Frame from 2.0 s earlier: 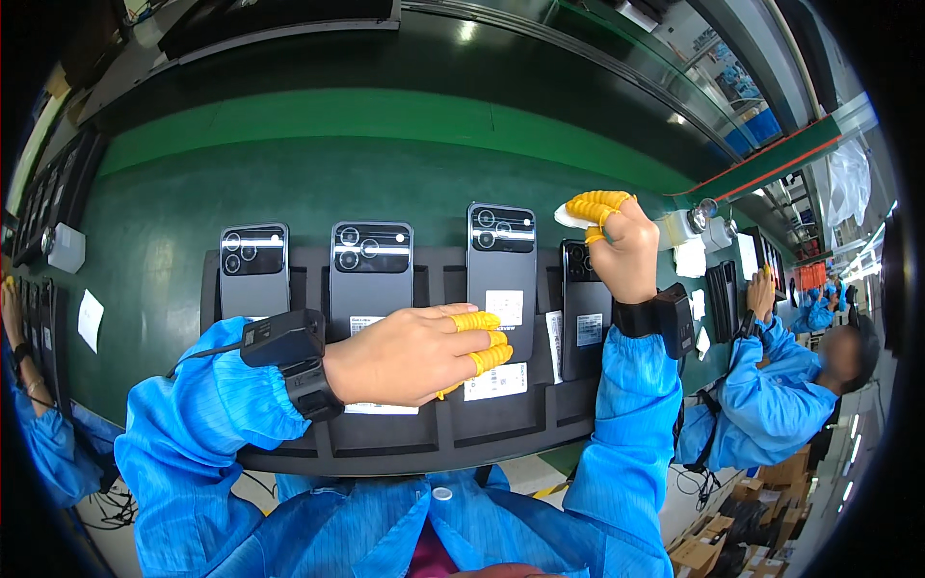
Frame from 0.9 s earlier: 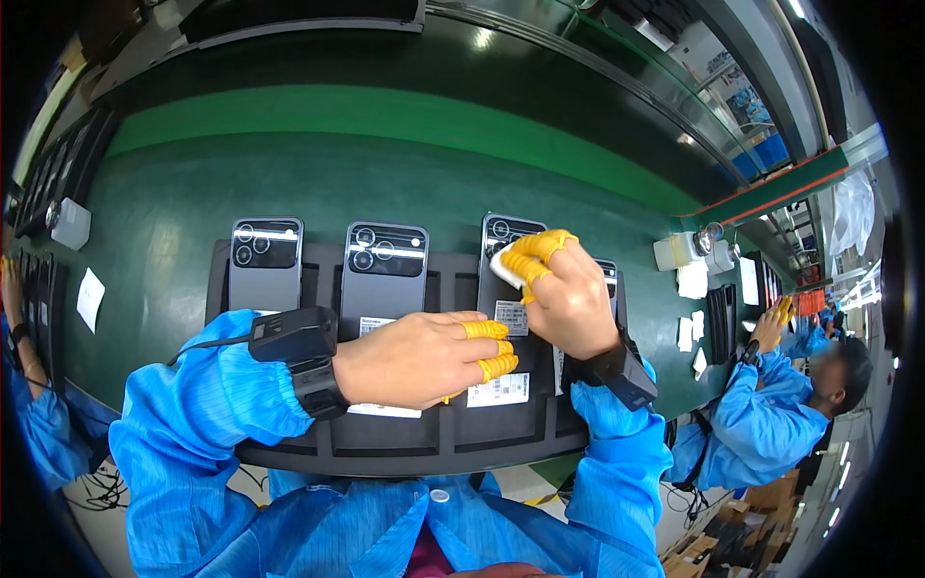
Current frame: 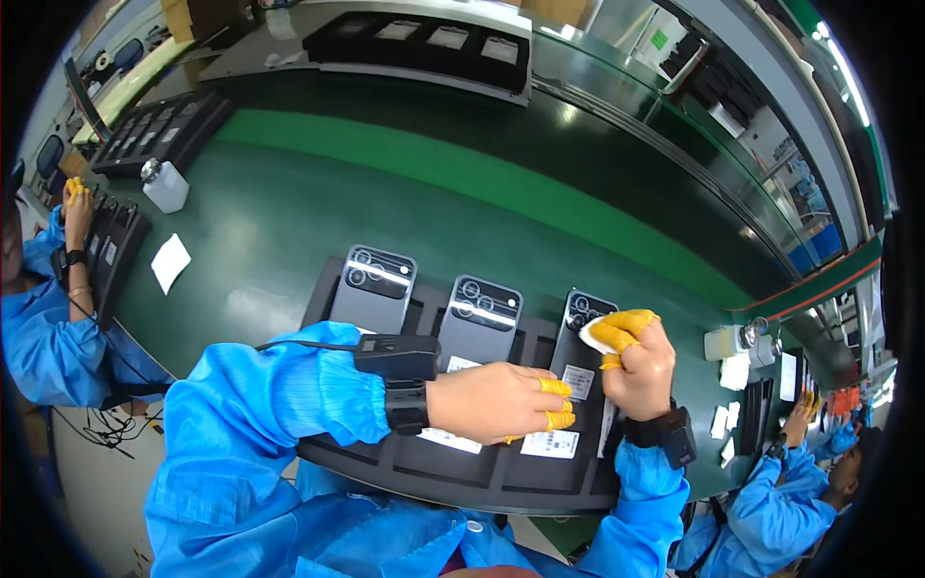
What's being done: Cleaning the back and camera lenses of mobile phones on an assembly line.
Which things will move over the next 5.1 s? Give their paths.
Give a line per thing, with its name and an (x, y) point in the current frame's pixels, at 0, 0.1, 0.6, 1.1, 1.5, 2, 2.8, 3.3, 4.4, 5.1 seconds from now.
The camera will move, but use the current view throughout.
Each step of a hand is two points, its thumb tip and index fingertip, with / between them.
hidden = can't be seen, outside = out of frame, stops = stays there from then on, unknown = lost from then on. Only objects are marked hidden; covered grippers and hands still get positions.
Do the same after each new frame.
left hand: (525, 430)/(558, 417) (525, 429)/(556, 416) (522, 428)/(568, 412) (524, 426)/(567, 411) (523, 432)/(566, 414) (523, 429)/(567, 413) (526, 434)/(566, 416) (511, 429)/(544, 416) (520, 411)/(568, 398) (344, 296)/(331, 238)

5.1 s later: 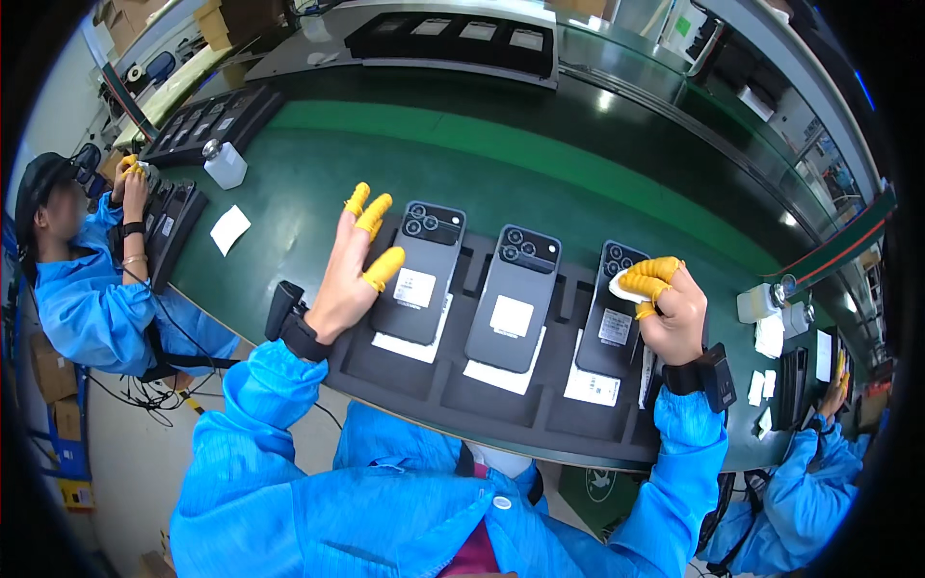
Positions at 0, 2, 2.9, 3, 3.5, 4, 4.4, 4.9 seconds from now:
white cleaning wipe: (623, 286) outside (786, 289) (789, 298) (778, 298) (583, 257) (544, 278) (558, 255)
left hand: (395, 250)/(383, 201) (401, 206)/(414, 179) (494, 381)/(532, 350) (492, 378)/(530, 347) (490, 377)/(526, 348) (495, 394)/(531, 361) (497, 399)/(522, 364) (498, 394)/(514, 365)
right hand: (645, 304)/(630, 282) (707, 570)/outside (790, 303)/(792, 289) (794, 311)/(796, 301) (781, 309)/(779, 304) (610, 272)/(592, 251) (570, 295)/(552, 274) (586, 272)/(566, 250)

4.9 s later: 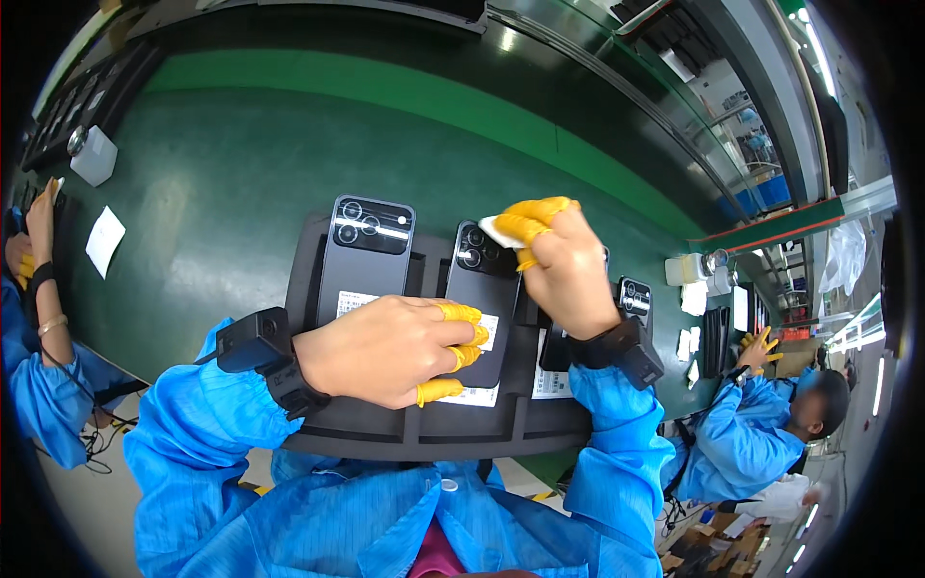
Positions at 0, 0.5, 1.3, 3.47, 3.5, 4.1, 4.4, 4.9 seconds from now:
white cleaning wipe: (499, 231) (509, 263) (464, 227) (517, 239) (536, 250) (485, 257) (518, 220) (504, 260)
left hand: (449, 394)/(459, 357) (422, 385)/(437, 366) (438, 380)/(443, 361) (440, 382)/(448, 358) (441, 383)/(451, 358) (434, 377)/(447, 358) stops
right hand: (529, 249)/(509, 227) (543, 288)/(517, 266) (489, 247)/(470, 231) (541, 259)/(523, 243) (557, 265)/(541, 249) (512, 272)/(495, 253) (537, 234)/(524, 218) (533, 279)/(511, 257)

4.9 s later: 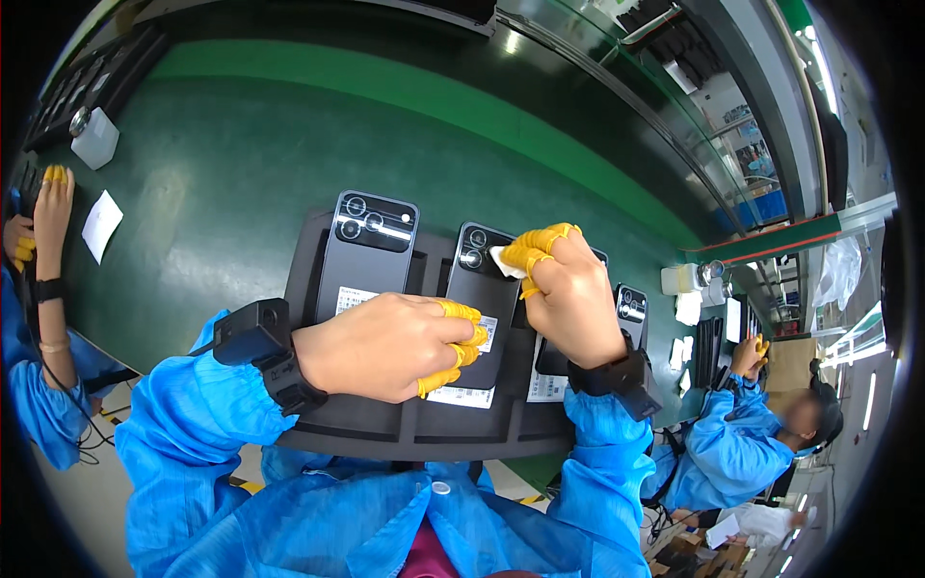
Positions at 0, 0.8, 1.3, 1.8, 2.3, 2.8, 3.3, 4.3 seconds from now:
white cleaning wipe: (506, 262) (498, 246) (506, 263) (539, 272) (534, 277) (541, 243) (531, 240) (511, 238)
left hand: (431, 373)/(438, 358) (433, 372)/(438, 357) (433, 372)/(438, 359) (431, 372)/(438, 359) (431, 371)/(436, 358) (436, 372)/(440, 357) (411, 381)/(438, 357) (415, 377)/(436, 357)
right hand: (533, 281)/(512, 259) (524, 270)/(512, 251) (542, 283)/(515, 257) (562, 291)/(548, 274) (557, 292)/(542, 278) (570, 261)/(556, 245) (560, 253)/(547, 237) (538, 252)/(526, 236)

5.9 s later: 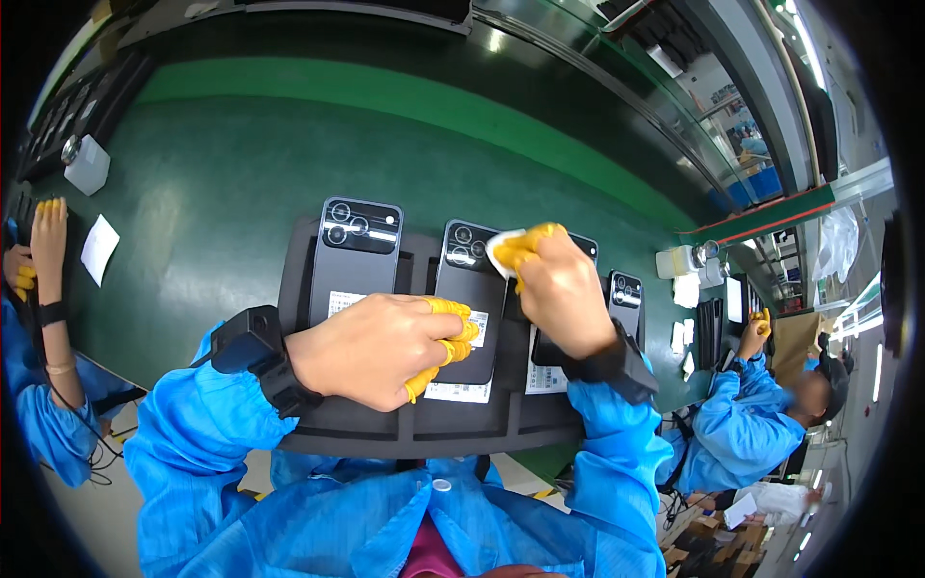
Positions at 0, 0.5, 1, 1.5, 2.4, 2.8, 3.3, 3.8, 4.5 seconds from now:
white cleaning wipe: (502, 251) (534, 267) (512, 298) (496, 241) (477, 251) (536, 290) (528, 228) (464, 246) (457, 241)
right hand: (524, 281)/(513, 268) (556, 286)/(549, 273) (537, 320)/(532, 313) (529, 255)/(511, 240) (505, 262)/(487, 249) (566, 298)/(548, 284) (548, 240)/(540, 227) (497, 268)/(478, 249) (485, 254)/(473, 242)

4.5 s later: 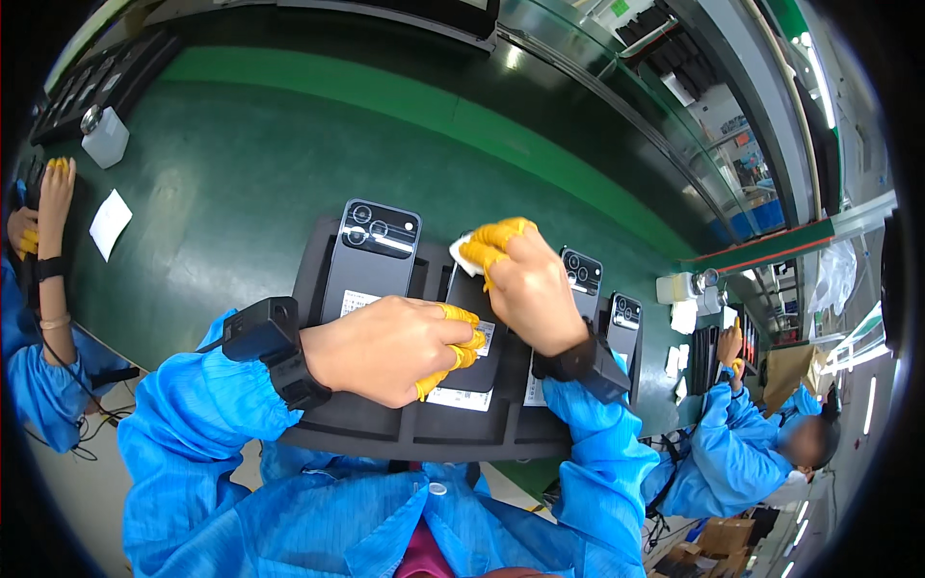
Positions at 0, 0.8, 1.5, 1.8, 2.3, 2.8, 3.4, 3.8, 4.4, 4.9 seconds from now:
white cleaning wipe: (465, 253) (493, 292) (497, 287) (488, 311) (584, 266) (588, 309) (464, 266) (480, 242) (528, 276) (450, 282)
left hand: (420, 377)/(442, 359) (419, 375)/(440, 360) (422, 375)/(445, 360) (418, 378)/(441, 363) (414, 374)/(450, 357) (393, 337)/(400, 252) (442, 439)/(466, 378) (438, 438)/(468, 379) (413, 439)/(460, 373) (427, 429)/(461, 383)
right hand: (491, 267)/(480, 254) (521, 313)/(506, 291) (525, 306)/(509, 286) (508, 333)/(497, 315) (604, 292)/(601, 274) (615, 333)/(604, 308) (496, 284)/(480, 268) (502, 251)/(491, 239) (562, 296)/(545, 280) (475, 302)/(458, 284)

